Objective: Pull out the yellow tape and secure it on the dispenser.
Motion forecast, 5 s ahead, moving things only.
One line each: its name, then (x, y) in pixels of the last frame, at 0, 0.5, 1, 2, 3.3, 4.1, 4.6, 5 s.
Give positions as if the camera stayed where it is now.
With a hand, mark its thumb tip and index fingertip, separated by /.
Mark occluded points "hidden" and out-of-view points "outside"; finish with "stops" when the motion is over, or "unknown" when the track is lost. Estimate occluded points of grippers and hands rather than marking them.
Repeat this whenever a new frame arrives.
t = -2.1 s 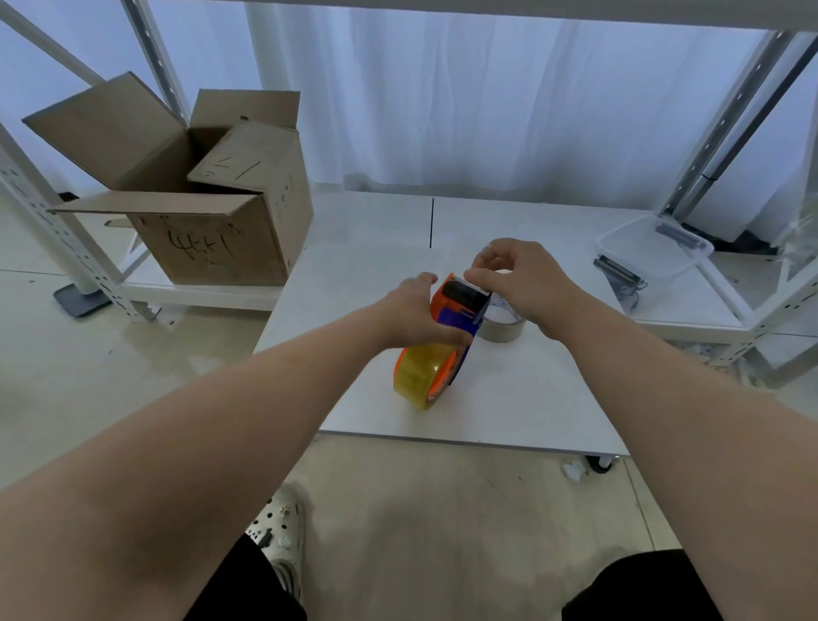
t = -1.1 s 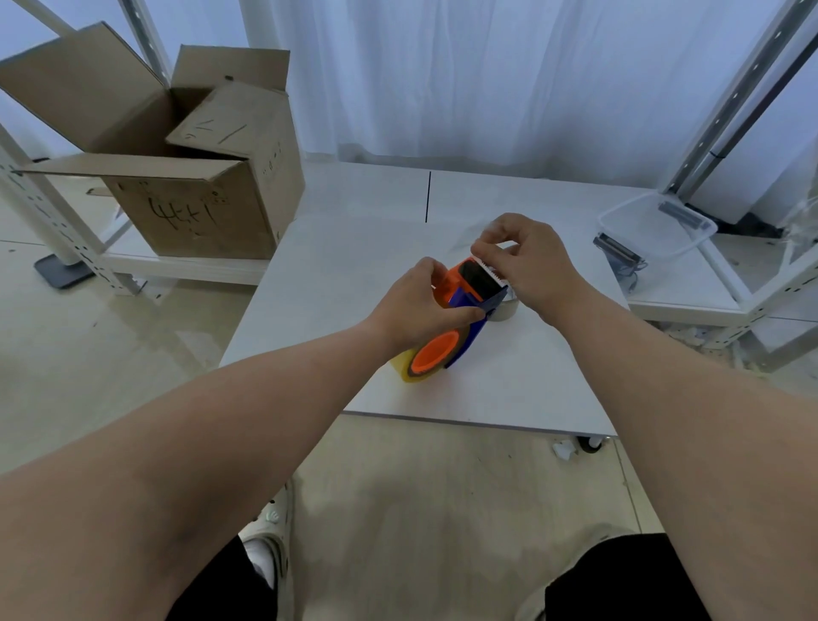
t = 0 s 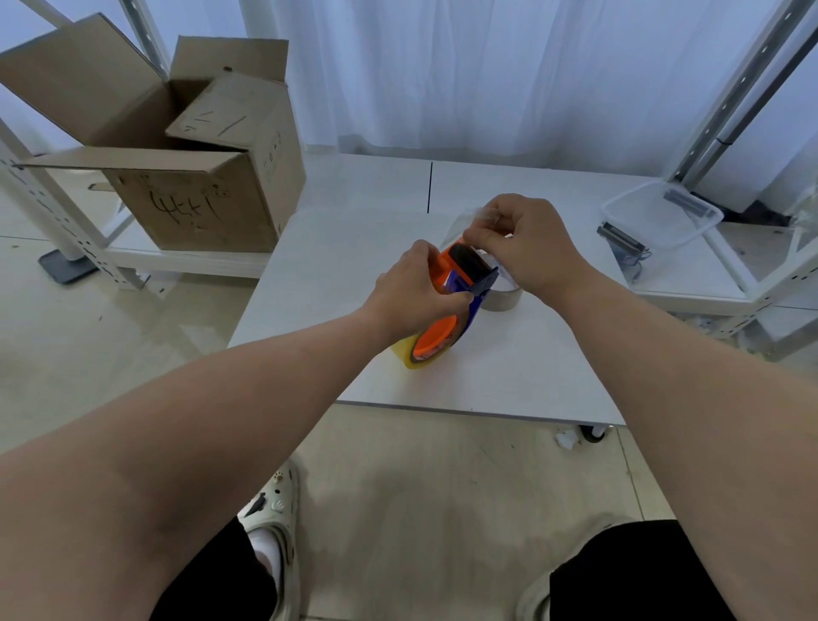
orange and blue tape dispenser with yellow tape: (445, 309) (441, 306) (447, 311) (455, 313) (423, 306) (438, 304) (436, 305) (428, 306)
left hand: (473, 297)/(443, 264) (473, 293)/(439, 267) (482, 298)/(445, 268) (502, 300)/(459, 260) (466, 283)/(422, 258) (471, 288)/(431, 263) (474, 289)/(429, 258) (452, 275)/(457, 240)

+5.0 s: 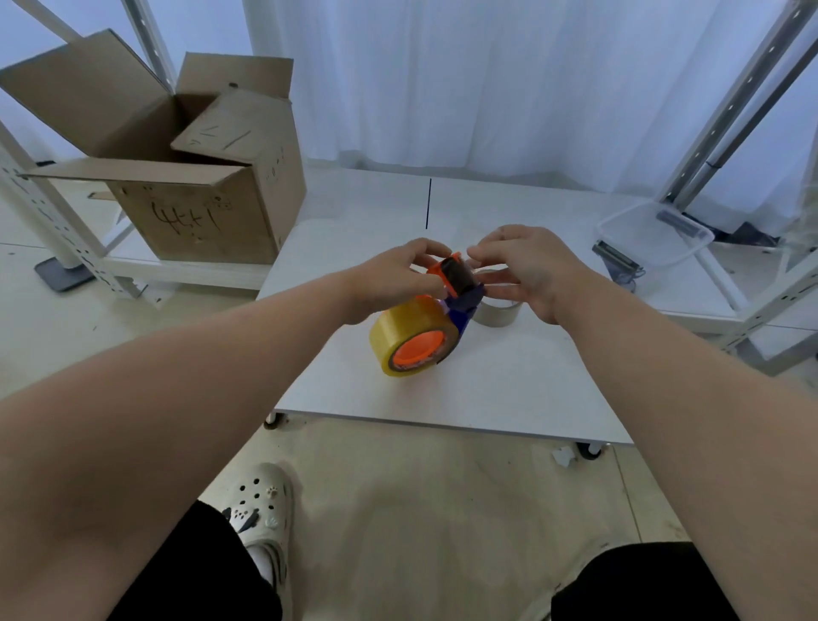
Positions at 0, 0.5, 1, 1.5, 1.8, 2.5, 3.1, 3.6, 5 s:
orange and blue tape dispenser with yellow tape: (428, 321) (415, 324) (414, 320) (441, 340) (433, 333) (438, 332) (447, 324) (439, 323) (428, 329)
left hand: (453, 292)/(458, 257) (443, 251)/(450, 261) (445, 235)/(447, 238) (454, 241)/(453, 243) (453, 231)/(455, 237) (482, 302)/(454, 266) (450, 348)/(445, 282) (486, 300)/(464, 266) (474, 314)/(447, 269)
right hand: (467, 254)/(474, 252) (449, 256)/(456, 253) (447, 259)/(447, 256) (453, 256)/(448, 259) (455, 249)/(458, 252) (477, 240)/(474, 247) (494, 248)/(489, 255) (477, 245)/(474, 250) (492, 220)/(495, 226)

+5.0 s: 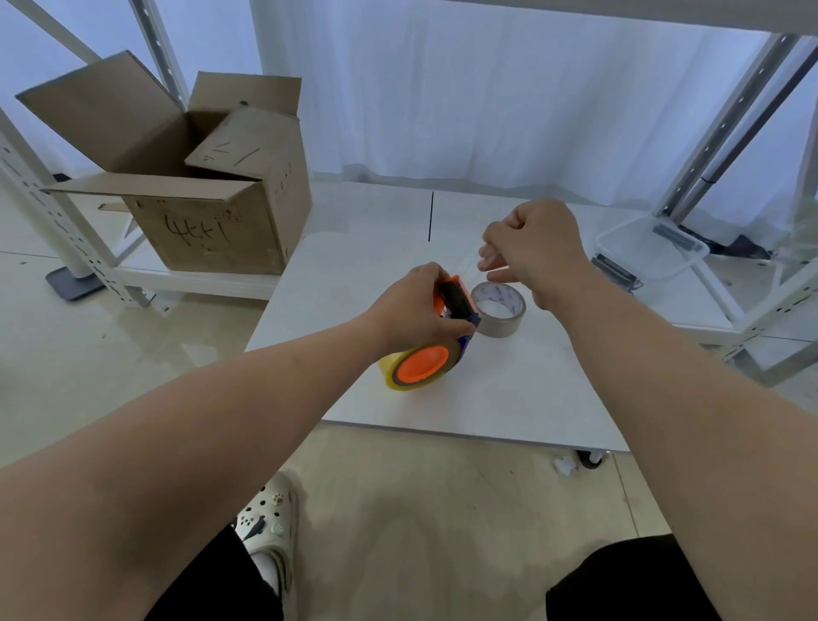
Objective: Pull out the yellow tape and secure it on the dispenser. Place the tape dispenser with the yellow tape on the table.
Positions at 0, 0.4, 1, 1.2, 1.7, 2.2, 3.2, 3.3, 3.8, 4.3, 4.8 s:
orange and blue tape dispenser with yellow tape: (433, 339) (451, 337) (442, 334) (438, 334) (409, 333) (377, 337) (375, 337) (376, 337) (415, 317) (554, 286) (520, 292)
small gray-beige tape roll: (497, 309) (497, 309) (497, 309) (497, 309) (497, 309) (497, 309) (497, 309) (497, 309) (497, 309) (501, 300) (434, 276)
left hand: (477, 325)/(451, 282) (477, 314)/(450, 277) (479, 317)/(447, 276) (468, 318)/(441, 275) (399, 319)/(397, 259) (342, 325)/(359, 292) (335, 317)/(361, 295) (338, 313)/(362, 295) (387, 272)/(404, 266) (499, 294)/(493, 273) (418, 282)/(423, 283)
right hand: (495, 237)/(498, 242) (498, 249)/(499, 255) (501, 222)/(498, 224) (514, 233)/(514, 240) (438, 289)/(446, 291) (380, 301)/(395, 303) (365, 321)/(381, 288) (377, 345)/(385, 303) (432, 308)/(430, 278) (572, 284)/(602, 251) (542, 289)/(550, 277)

